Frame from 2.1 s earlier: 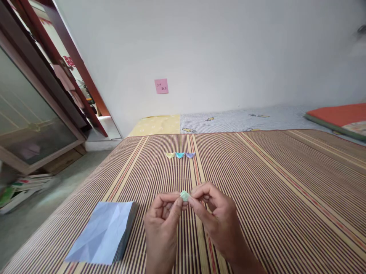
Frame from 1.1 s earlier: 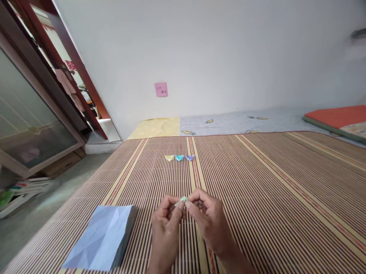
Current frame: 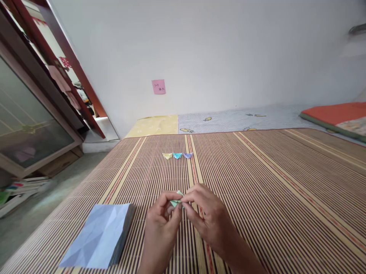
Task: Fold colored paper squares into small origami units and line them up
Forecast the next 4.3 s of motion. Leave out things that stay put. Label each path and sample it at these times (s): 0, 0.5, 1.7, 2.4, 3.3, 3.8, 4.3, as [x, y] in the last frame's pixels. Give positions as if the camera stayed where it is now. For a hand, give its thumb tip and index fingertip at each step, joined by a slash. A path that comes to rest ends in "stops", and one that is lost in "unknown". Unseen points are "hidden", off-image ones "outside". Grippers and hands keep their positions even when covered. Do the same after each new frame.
light green origami piece: [177, 201] [182, 201] [179, 194] [180, 199] [185, 199] [187, 202] [181, 201]
left hand: [182, 203]/[182, 200] [178, 198]/[178, 204] [175, 195]/[171, 189] [181, 197]/[181, 188] [185, 197]/[185, 190] [178, 194]/[188, 194] [174, 194]/[181, 192]
right hand: [187, 201]/[183, 206] [188, 202]/[187, 210] [192, 199]/[188, 204] [186, 202]/[181, 203] [188, 199]/[188, 205] [186, 201]/[184, 203] [191, 197]/[187, 197]

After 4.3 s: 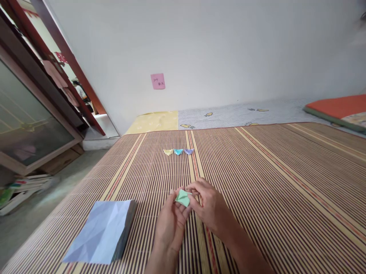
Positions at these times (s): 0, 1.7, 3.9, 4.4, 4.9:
light green origami piece: [183, 198] [199, 152] stops
lavender paper square: [100, 231] [100, 231] [112, 228] [108, 227] [171, 179]
right hand: [193, 194]/[188, 194] [198, 150]/[199, 147] [88, 266]/[90, 247] [89, 257]/[86, 253] [176, 176]/[174, 178]

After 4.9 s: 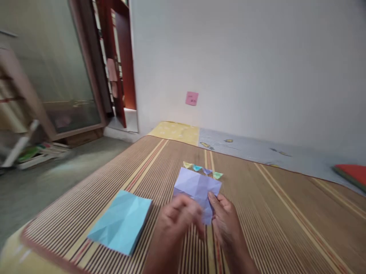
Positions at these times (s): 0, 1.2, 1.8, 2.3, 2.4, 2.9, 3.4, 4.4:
lavender paper square: [197, 192] [195, 215] [205, 204] [227, 224] [236, 226] [221, 211] [208, 205] [223, 219]
left hand: [195, 206]/[199, 217] [202, 213]/[201, 208] [197, 199]/[202, 196] [220, 211]/[224, 221] [205, 200]/[208, 211] [221, 212]/[215, 220] [203, 198]/[200, 205] [202, 197]/[208, 198]
right hand: [207, 191]/[200, 192] [220, 214]/[216, 223] [231, 215]/[232, 228] [240, 210]/[236, 219] [245, 209]/[242, 217] [227, 218]/[226, 221] [235, 212]/[228, 214] [239, 211]/[245, 223]

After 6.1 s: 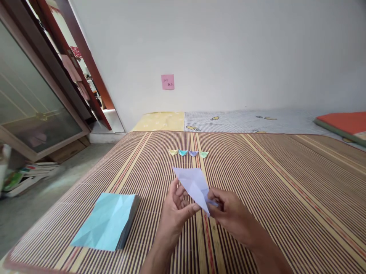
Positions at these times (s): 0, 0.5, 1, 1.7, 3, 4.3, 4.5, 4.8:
lavender paper square: [194, 187] [186, 191] [192, 196] [201, 202] [199, 193] [187, 181] [193, 181] [190, 185]
left hand: [200, 204]/[186, 176] [188, 191]/[184, 193] [197, 195]/[196, 194] [197, 200]/[196, 199] [193, 193]/[194, 205] [171, 185]/[177, 176] [175, 181]/[181, 180] [181, 191]/[178, 195]
right hand: [203, 206]/[212, 212] [206, 199]/[210, 214] [202, 195]/[202, 194] [207, 192]/[208, 197] [215, 181]/[212, 179] [211, 186]/[207, 188] [209, 188]/[209, 187] [204, 188]/[208, 194]

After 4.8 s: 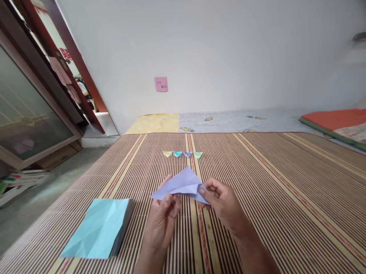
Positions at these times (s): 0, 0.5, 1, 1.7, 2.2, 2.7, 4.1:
lavender paper square: [183, 186] [192, 204] [177, 192] [181, 192] [187, 196] [193, 200] [186, 197]
left hand: [175, 193]/[172, 197] [190, 199]/[187, 213] [177, 190]/[176, 203] [187, 196]/[186, 201] [178, 189]/[176, 201] [197, 202]/[188, 201] [190, 197]/[189, 201]
right hand: [197, 189]/[201, 195] [206, 181]/[206, 187] [188, 204]/[181, 204] [190, 191]/[191, 184] [196, 194]/[198, 199] [203, 186]/[198, 174] [198, 191]/[189, 194]

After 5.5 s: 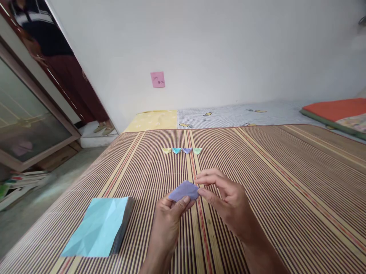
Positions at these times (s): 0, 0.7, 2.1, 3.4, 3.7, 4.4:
lavender paper square: [184, 192] [187, 191] [181, 191] [194, 192] [193, 192] [186, 191]
left hand: [191, 196]/[190, 188] [192, 198]/[193, 190] [188, 193]/[187, 191] [190, 193]/[187, 202] [190, 194]/[189, 201] [189, 194]/[187, 188]
right hand: [200, 189]/[195, 186] [196, 192]/[189, 185] [198, 203]/[190, 211] [193, 190]/[194, 194] [192, 190]/[196, 194] [196, 185]/[206, 201]

